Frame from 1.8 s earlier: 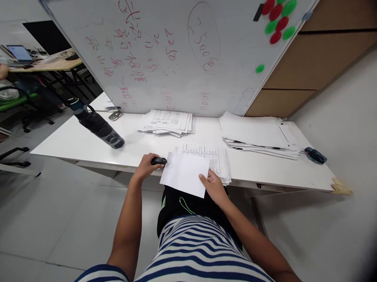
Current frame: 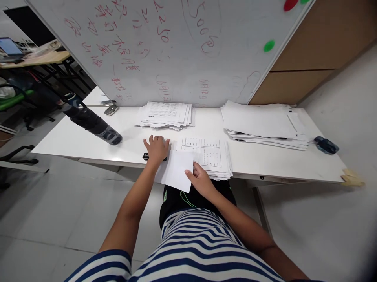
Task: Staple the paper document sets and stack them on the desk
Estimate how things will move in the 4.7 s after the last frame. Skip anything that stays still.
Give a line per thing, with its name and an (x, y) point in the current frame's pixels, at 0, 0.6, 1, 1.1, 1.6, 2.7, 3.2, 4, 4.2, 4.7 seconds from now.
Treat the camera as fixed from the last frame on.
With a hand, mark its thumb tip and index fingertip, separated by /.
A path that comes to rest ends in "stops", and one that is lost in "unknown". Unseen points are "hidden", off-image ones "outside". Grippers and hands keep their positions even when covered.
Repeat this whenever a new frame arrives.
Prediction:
blank white paper set: (175, 170) (175, 167) (197, 161) (198, 162) (201, 158) (204, 156) stops
printed paper set with oval stamp: hidden hidden hidden hidden hidden (169, 112) (169, 112) (168, 110) (170, 108) (178, 104)
left hand: (168, 140)/(165, 139) (150, 143)/(155, 148) (149, 143)/(152, 153) (149, 144)/(152, 153) (148, 143)/(152, 153) (166, 134)/(163, 131) (181, 123)/(175, 113) (175, 115)/(174, 116) (177, 112)/(173, 114) (178, 107)/(172, 111)
right hand: (186, 170)/(185, 164) (190, 170)/(186, 168) (218, 165)/(213, 164) (220, 165)/(215, 164) (222, 160)/(217, 157) (240, 152)/(239, 148) stops

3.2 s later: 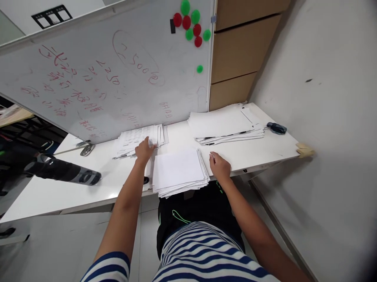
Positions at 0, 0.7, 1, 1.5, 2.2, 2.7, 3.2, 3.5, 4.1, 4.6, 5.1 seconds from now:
printed paper set with oval stamp: (138, 140) (136, 139) (137, 137) (140, 132) (172, 168) (165, 174) (162, 175) (149, 173) (125, 208) (134, 174) (166, 167)
printed sheet with dark corner marks: hidden hidden hidden hidden (210, 155) (204, 156) (202, 159) (197, 145) (142, 142) stops
left hand: (155, 145)/(148, 137) (148, 140)/(148, 140) (149, 137)/(145, 139) (146, 133)/(141, 138) (158, 175)/(151, 174) (153, 180)/(157, 172) (148, 179)/(152, 173) (135, 183)/(138, 177) (113, 220)/(121, 210) (138, 183)/(139, 178) (161, 169)/(161, 163)
right hand: (212, 156)/(210, 152) (211, 156)/(210, 153) (211, 155)/(210, 153) (211, 156)/(209, 153) (201, 168)/(201, 161) (196, 166)/(194, 163) (202, 166)/(198, 174) (213, 150)/(209, 150) (153, 135)/(155, 132) (181, 154)/(172, 149) (190, 163)/(190, 158)

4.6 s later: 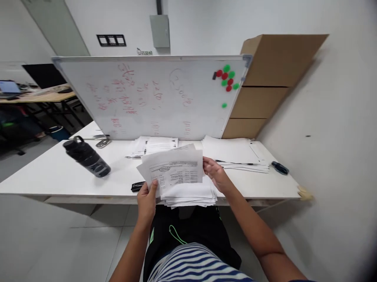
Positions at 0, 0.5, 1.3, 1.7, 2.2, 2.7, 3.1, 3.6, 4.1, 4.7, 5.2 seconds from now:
black stapler: (139, 186) (139, 186) (139, 186) (146, 185) (146, 189) (148, 190) (148, 190) (146, 193) (146, 177) stops
printed paper set with oval stamp: (173, 168) (189, 172) (188, 184) (184, 187) (181, 190) (169, 194) (169, 192) (172, 194) (168, 193) (193, 181) (189, 181)
left hand: (156, 182)/(156, 179) (179, 175)/(178, 171) (160, 179)/(157, 172) (148, 188)/(146, 183) (148, 191)/(146, 183) (150, 192)/(149, 184) (150, 176)/(149, 173) (165, 170)/(156, 164) (144, 172)/(150, 169) (144, 178)/(145, 186) (144, 178)/(145, 186)
right hand: (208, 165)/(196, 160) (207, 176)/(205, 173) (206, 187)/(205, 185) (201, 188)/(201, 189) (197, 192)/(195, 189) (187, 193)/(184, 190) (185, 194)/(183, 191) (184, 197)/(181, 196) (182, 199)/(180, 202) (211, 189)/(210, 195) (206, 187)/(202, 187)

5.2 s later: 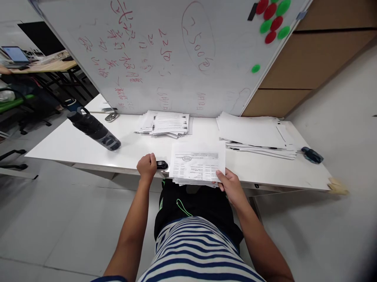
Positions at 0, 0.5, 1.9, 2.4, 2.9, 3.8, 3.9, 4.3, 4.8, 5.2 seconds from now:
printed sheet with dark corner marks: (171, 123) (171, 123) (172, 118) (172, 117) (153, 111) hidden hidden hidden hidden hidden
paper set printed with grid tables: hidden hidden (171, 122) (171, 122) (161, 115) (198, 171) (201, 180) (201, 177) (205, 146) (201, 140)
left hand: (151, 155)/(153, 162) (148, 148)/(148, 155) (167, 126)/(160, 120) (163, 122)/(160, 125) (154, 126)/(156, 123) unknown
right hand: (217, 169)/(212, 169) (229, 159)/(233, 155) (231, 156)/(233, 151) (231, 156)/(233, 151) (231, 157)/(230, 152) (210, 169)/(212, 156) (210, 174)/(215, 158) (215, 183)/(212, 175) (218, 152)/(217, 141) (209, 152)/(213, 143)

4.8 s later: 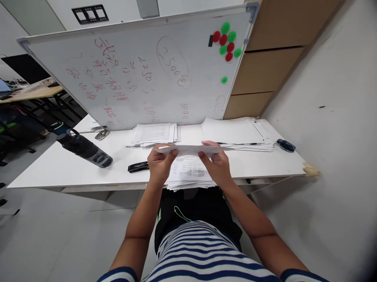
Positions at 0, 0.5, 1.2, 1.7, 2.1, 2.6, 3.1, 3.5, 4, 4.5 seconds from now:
black stapler: (139, 166) (139, 166) (139, 166) (139, 166) (146, 174) (146, 179) (145, 177) (145, 175) stops
paper set printed with grid tables: (188, 150) (188, 145) (187, 154) (203, 171) (186, 182) (164, 182) (167, 181) (171, 181) (167, 183) (182, 180)
left hand: (176, 150)/(171, 149) (184, 153)/(183, 149) (180, 152)/(180, 149) (150, 168)/(144, 157) (146, 176)/(146, 170) (149, 182)/(149, 173) (157, 158)/(157, 157) (161, 159)/(157, 157) (135, 158)/(142, 156) (144, 163)/(145, 164)
right hand: (200, 152)/(200, 144) (196, 155)/(200, 147) (193, 164)/(208, 153) (213, 175)/(211, 172) (199, 183)/(197, 180) (174, 182)/(172, 177) (176, 181)/(175, 177) (177, 182)/(175, 177) (178, 182)/(176, 179) (192, 178)/(189, 174)

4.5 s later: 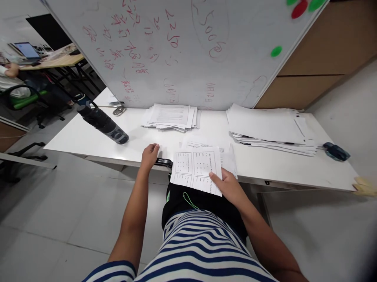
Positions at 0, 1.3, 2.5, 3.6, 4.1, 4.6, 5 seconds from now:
paper set printed with grid tables: (196, 170) (205, 170) stops
paper set with faint handwriting: (170, 115) (170, 115) (176, 112) (210, 148) (208, 149) (204, 152) (204, 150)
left hand: (158, 145)/(158, 146) (147, 139)/(152, 147) (174, 111)/(174, 115) (177, 149)/(183, 141) (192, 154)/(192, 148) (189, 156)/(189, 151) (188, 157)/(188, 152)
right hand: (209, 171)/(205, 165) (231, 148)/(236, 144) (240, 149)/(244, 143) (229, 151)/(229, 146) (223, 154)/(223, 149) (219, 158)/(220, 153) (224, 159)/(224, 154)

